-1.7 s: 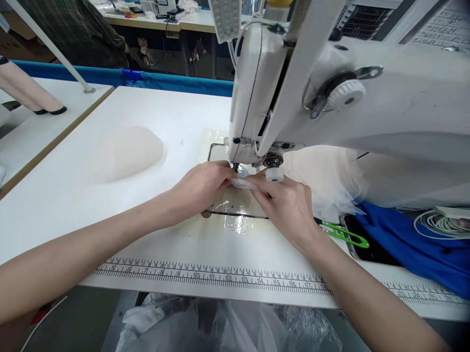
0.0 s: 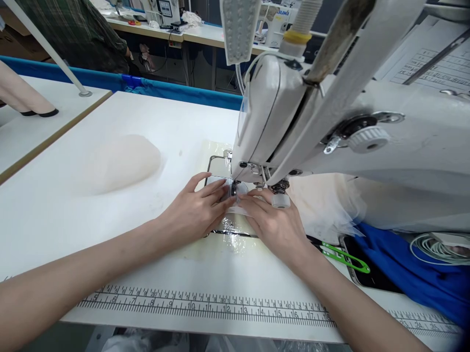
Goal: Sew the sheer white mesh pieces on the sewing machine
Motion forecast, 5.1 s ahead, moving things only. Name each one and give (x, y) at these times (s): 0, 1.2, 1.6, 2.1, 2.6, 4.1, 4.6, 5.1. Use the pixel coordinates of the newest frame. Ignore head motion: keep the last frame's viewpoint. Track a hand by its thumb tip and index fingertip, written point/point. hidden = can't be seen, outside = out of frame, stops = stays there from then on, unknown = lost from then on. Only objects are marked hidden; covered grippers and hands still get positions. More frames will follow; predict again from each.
left hand: (226, 208)/(237, 200) (228, 212)/(235, 202) (229, 211)/(234, 199) (213, 190)/(202, 189) (218, 198)/(225, 187) (234, 227)/(236, 200) (225, 215)/(232, 203) (233, 204)/(230, 205)
right hand: (251, 207)/(240, 201) (242, 212)/(238, 202) (241, 212)/(239, 199) (257, 202)/(256, 207) (258, 221)/(236, 209) (264, 214)/(241, 194) (248, 206)/(237, 210) (241, 208)/(238, 213)

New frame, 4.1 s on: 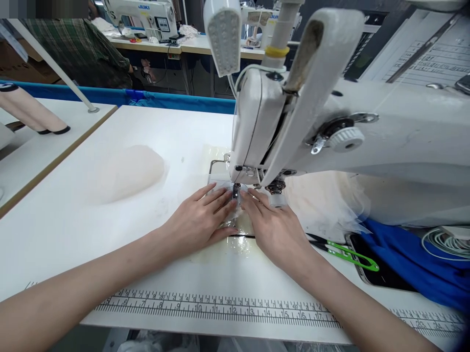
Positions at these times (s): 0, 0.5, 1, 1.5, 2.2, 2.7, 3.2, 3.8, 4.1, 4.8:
sheer white mesh piece: (236, 202) (233, 204) (236, 204) (230, 198) (229, 196) (229, 194) (228, 192) (222, 191) (180, 233) (110, 172)
left hand: (237, 229)/(238, 202) (227, 217)/(233, 205) (234, 206)/(232, 208) (228, 226)/(237, 213) (229, 220)/(236, 208) (229, 224)/(232, 211) (232, 214)/(232, 198) (207, 192)/(212, 196) (174, 211)/(173, 230) (85, 143)/(98, 151)
right hand: (266, 215)/(242, 196) (249, 208)/(239, 212) (243, 210)/(240, 214) (239, 226)/(237, 217) (240, 219)/(239, 212) (240, 219)/(238, 210) (242, 210)/(240, 200) (251, 211)/(237, 200) (201, 234)/(187, 211) (120, 156)/(131, 164)

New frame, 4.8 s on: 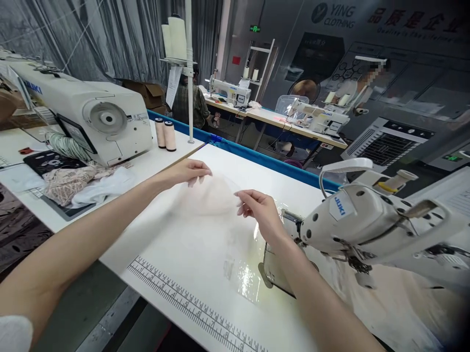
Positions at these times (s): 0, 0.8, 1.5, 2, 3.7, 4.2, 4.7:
sheer white mesh piece: (215, 196) (211, 195) (213, 195) (217, 196) (225, 205) stops
sheer white mesh piece: hidden hidden hidden hidden hidden (381, 294) (424, 321)
left hand: (213, 174)/(210, 178) (201, 178)/(204, 171) (204, 180)/(201, 171) (206, 192)/(210, 184) unknown
right hand: (239, 192)/(235, 198) (235, 194)/(233, 191) (240, 194)/(236, 191) (241, 195)/(235, 191) (353, 305)/(330, 289) (423, 325)/(412, 314) outside/(460, 341)

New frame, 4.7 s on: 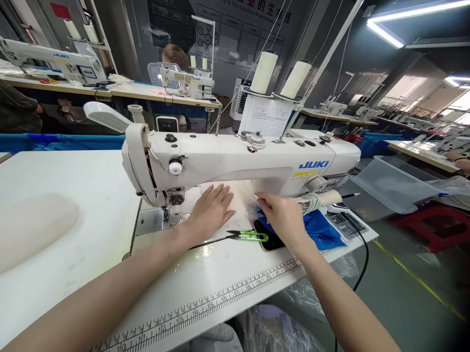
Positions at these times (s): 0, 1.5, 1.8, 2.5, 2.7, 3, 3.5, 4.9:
sheer white mesh piece: (241, 203) outside outside outside outside (227, 346) (177, 279) (163, 260)
left hand: (234, 209)/(233, 195) (233, 198)/(234, 203) (228, 200)/(233, 198) (245, 184)/(244, 179) (241, 197)/(244, 190) (229, 336)/(220, 305) (157, 267)/(163, 259) (153, 239)/(163, 236)
right hand: (260, 202)/(254, 202) outside outside outside (253, 347)/outside (218, 299)/(249, 320) (155, 248)/(185, 274) (169, 234)/(162, 239)

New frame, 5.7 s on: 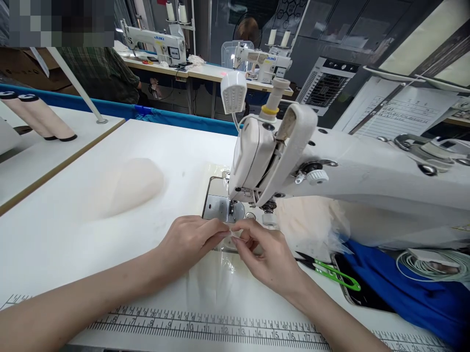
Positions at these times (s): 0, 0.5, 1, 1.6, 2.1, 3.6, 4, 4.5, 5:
sheer white mesh piece: (224, 259) (226, 274) (228, 251) (233, 245) (232, 243) (231, 251) (236, 241) (240, 225) (233, 238)
left hand: (224, 229)/(225, 234) (228, 251)/(219, 262) (218, 241)/(224, 240) (225, 238)/(235, 228) (228, 237)/(233, 221) (217, 265)/(215, 251) (220, 237)/(216, 241) (227, 223)/(217, 236) (221, 248)/(230, 244)
right hand: (238, 239)/(230, 233) (236, 247)/(237, 260) (233, 227)/(232, 233) (255, 232)/(243, 216) (250, 234)/(239, 214) (244, 275)/(240, 262) (251, 247)/(252, 254) (253, 224)/(248, 226) (249, 244)/(240, 250)

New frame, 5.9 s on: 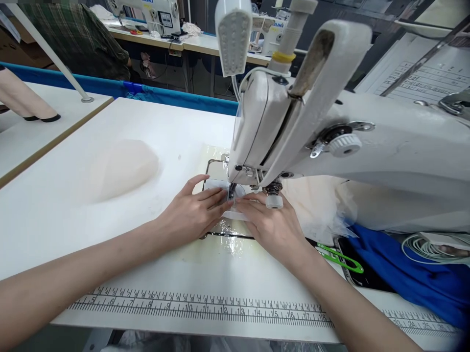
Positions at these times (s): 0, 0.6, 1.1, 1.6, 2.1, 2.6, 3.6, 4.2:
sheer white mesh piece: (232, 205) (236, 201) (230, 206) (231, 203) (229, 200) (226, 199) stops
left hand: (224, 211)/(234, 204) (229, 195)/(231, 203) (221, 220)/(234, 214) (221, 214)/(233, 207) (220, 209)/(231, 207) (221, 204)/(230, 201) (227, 217)/(213, 209) (219, 207)/(220, 202)
right hand: (254, 209)/(238, 204) (242, 200)/(241, 202) (244, 216)/(236, 219) (247, 211)/(236, 213) (246, 211)/(235, 210) (243, 208)/(235, 205) (253, 209)/(236, 197) (249, 217)/(229, 214)

